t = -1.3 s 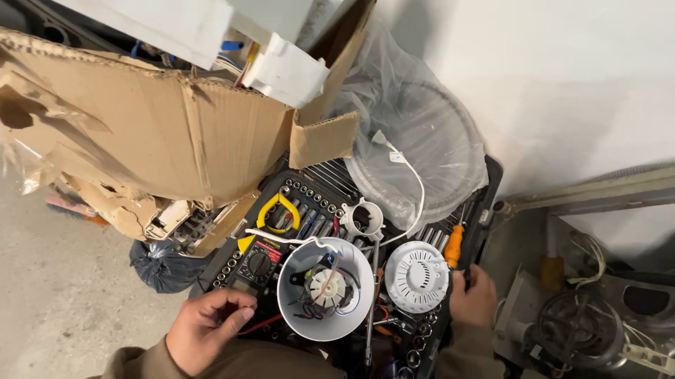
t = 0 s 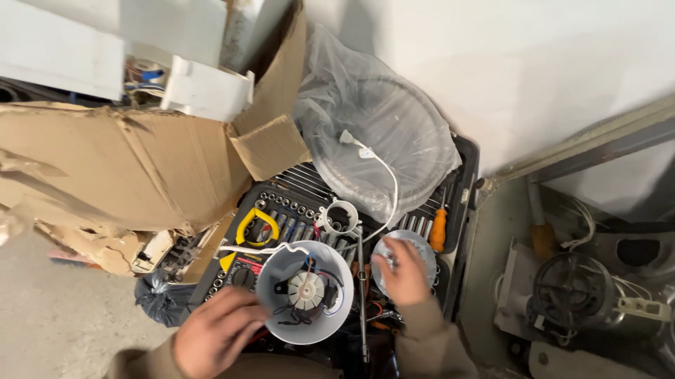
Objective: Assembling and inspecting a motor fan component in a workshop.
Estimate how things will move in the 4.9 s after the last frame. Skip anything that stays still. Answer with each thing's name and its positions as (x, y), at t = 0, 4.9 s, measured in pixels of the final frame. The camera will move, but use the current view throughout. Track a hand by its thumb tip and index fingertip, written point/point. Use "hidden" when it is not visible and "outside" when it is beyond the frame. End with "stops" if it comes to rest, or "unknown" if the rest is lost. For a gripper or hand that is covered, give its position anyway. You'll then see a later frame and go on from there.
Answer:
left hand: (255, 322)/(262, 310) (287, 280)/(301, 251)

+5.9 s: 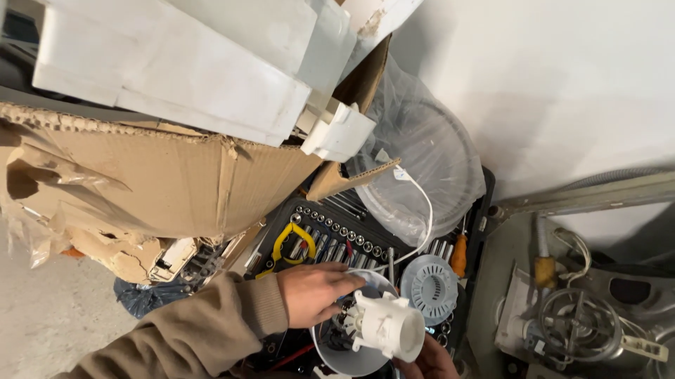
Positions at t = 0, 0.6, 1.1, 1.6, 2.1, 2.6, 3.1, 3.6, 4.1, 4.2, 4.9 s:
white cylindrical motor bracket: (389, 326) (374, 324) (369, 333) (370, 321) (371, 320) (375, 321) (367, 326) (356, 332) (360, 332) (361, 334) (358, 329)
white motor housing with fan and cord: (353, 324) (359, 321) (364, 323) (368, 320) (372, 319) (374, 316) (371, 321) (371, 313) (359, 321) stops
left hand: (336, 311)/(361, 281) (331, 306)/(365, 281) (341, 311)/(358, 293) (328, 317)/(350, 290) (336, 318)/(358, 287) (336, 321)/(358, 290) (333, 318)/(362, 283) (327, 324)/(364, 296) (335, 332)/(355, 302) (335, 333)/(357, 303) (340, 325)/(358, 300)
right hand: (406, 355)/(413, 328) (385, 357)/(399, 336) (378, 363)/(393, 341) (371, 359)/(388, 336) (367, 358)/(386, 338) (368, 359)/(387, 347) (370, 358)/(385, 337) (368, 370)/(377, 344) (376, 357)/(381, 336) (377, 351)/(383, 329) (375, 334)/(381, 314)

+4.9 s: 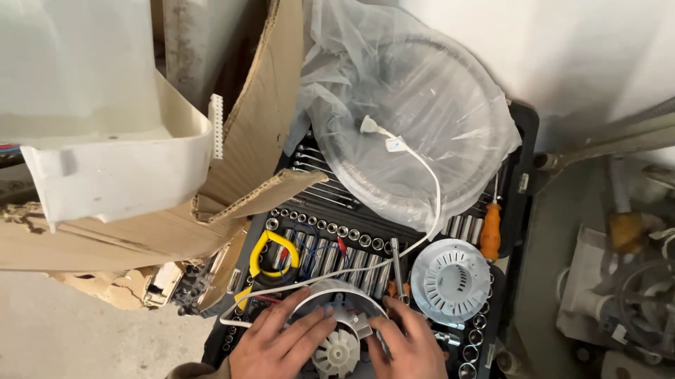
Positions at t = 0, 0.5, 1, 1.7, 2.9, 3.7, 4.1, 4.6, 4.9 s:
white motor housing with fan and cord: (339, 335) (340, 334) (338, 334) (341, 348) (334, 334) stops
left hand: (308, 349)/(328, 318) (328, 373)/(333, 316) (324, 374)/(330, 317) (328, 372)/(332, 321) (328, 372)/(333, 311) outside/(333, 322) (333, 376)/(336, 310) (332, 367)/(338, 310) (335, 367)/(339, 307)
right hand: (369, 340)/(374, 318) (383, 343)/(380, 311) (369, 336)/(370, 307) (396, 328)/(385, 313) (375, 336)/(377, 305) stops

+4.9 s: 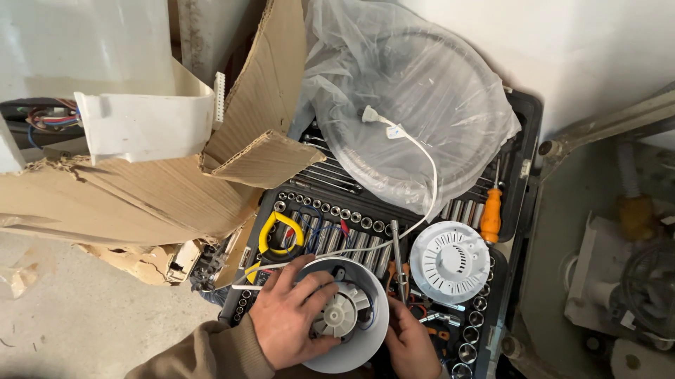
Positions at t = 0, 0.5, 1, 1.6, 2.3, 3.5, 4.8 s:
white motor housing with fan and cord: (336, 315) (334, 312) (335, 311) (341, 309) (354, 309) (348, 311) (333, 317)
left hand: (330, 342)/(334, 287) (325, 343)/(337, 286) (326, 342)/(336, 286) (319, 341)/(333, 286) (313, 345)/(326, 292) (318, 349)/(326, 293) (319, 351)/(321, 295)
right hand: (379, 322)/(378, 296) (376, 322)/(378, 295) (377, 317)/(376, 293) (380, 319)/(380, 295) (392, 323)/(387, 305) (391, 321)/(386, 297) (361, 312)/(358, 296)

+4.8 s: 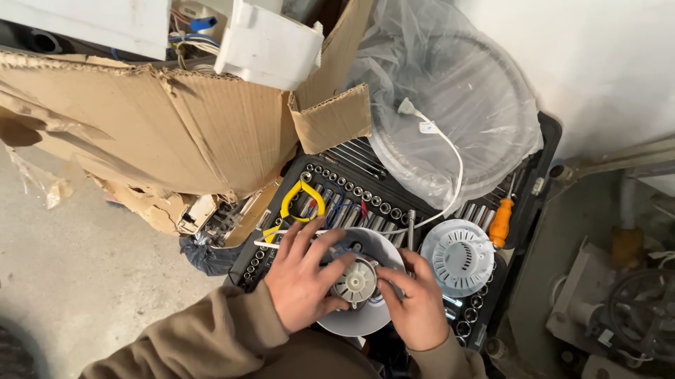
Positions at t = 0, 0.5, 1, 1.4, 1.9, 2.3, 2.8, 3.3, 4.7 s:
white cylindrical motor bracket: (355, 280) (354, 280) (354, 288) (352, 294) (352, 291) (352, 291) (368, 308) (369, 287) (355, 269)
white motor housing with fan and cord: (355, 282) (354, 282) (356, 282) (354, 284) (354, 283) (354, 282) (355, 284) (370, 283) (355, 270)
left hand: (339, 311)/(352, 257) (340, 308)/(335, 260) (332, 305)/(330, 264) (338, 295)/(338, 257) (338, 298)/(338, 259) (339, 297)/(332, 252) (314, 291)/(292, 241) (281, 314)/(251, 295) (325, 345)/(327, 291)
right hand: (379, 283)/(379, 267) (381, 287)/(382, 271) (383, 293)/(386, 272) (383, 300)/(402, 282) (381, 292)/(395, 274) (381, 295)/(404, 275) (392, 295)/(407, 274) (375, 314)/(394, 275) (356, 300)/(378, 261)

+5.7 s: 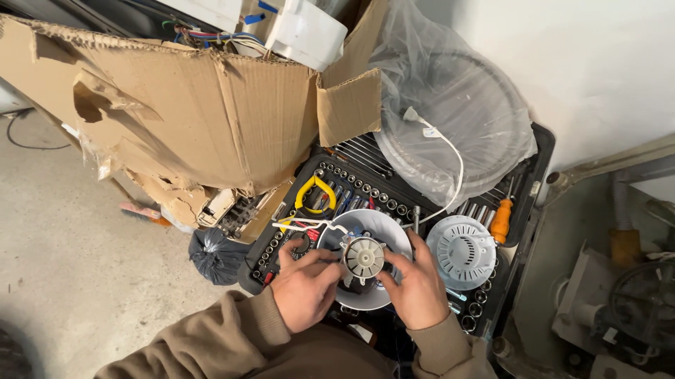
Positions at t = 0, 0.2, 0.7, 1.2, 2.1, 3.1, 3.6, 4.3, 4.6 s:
left hand: (331, 287)/(340, 274) (339, 309)/(336, 280) (324, 313)/(333, 268) (325, 293)/(329, 255) (343, 287)/(334, 261) (304, 221)/(318, 205) (296, 223)/(316, 210) (315, 249)/(337, 211) (324, 252)/(336, 220)
right hand: (379, 275)/(385, 251) (379, 275)/(385, 251) (379, 276)/(383, 251) (382, 274)/(385, 249) (368, 281)/(385, 244) (367, 284)/(385, 249) (368, 287)/(387, 255) (363, 296)/(379, 260) (367, 296)/(381, 265)

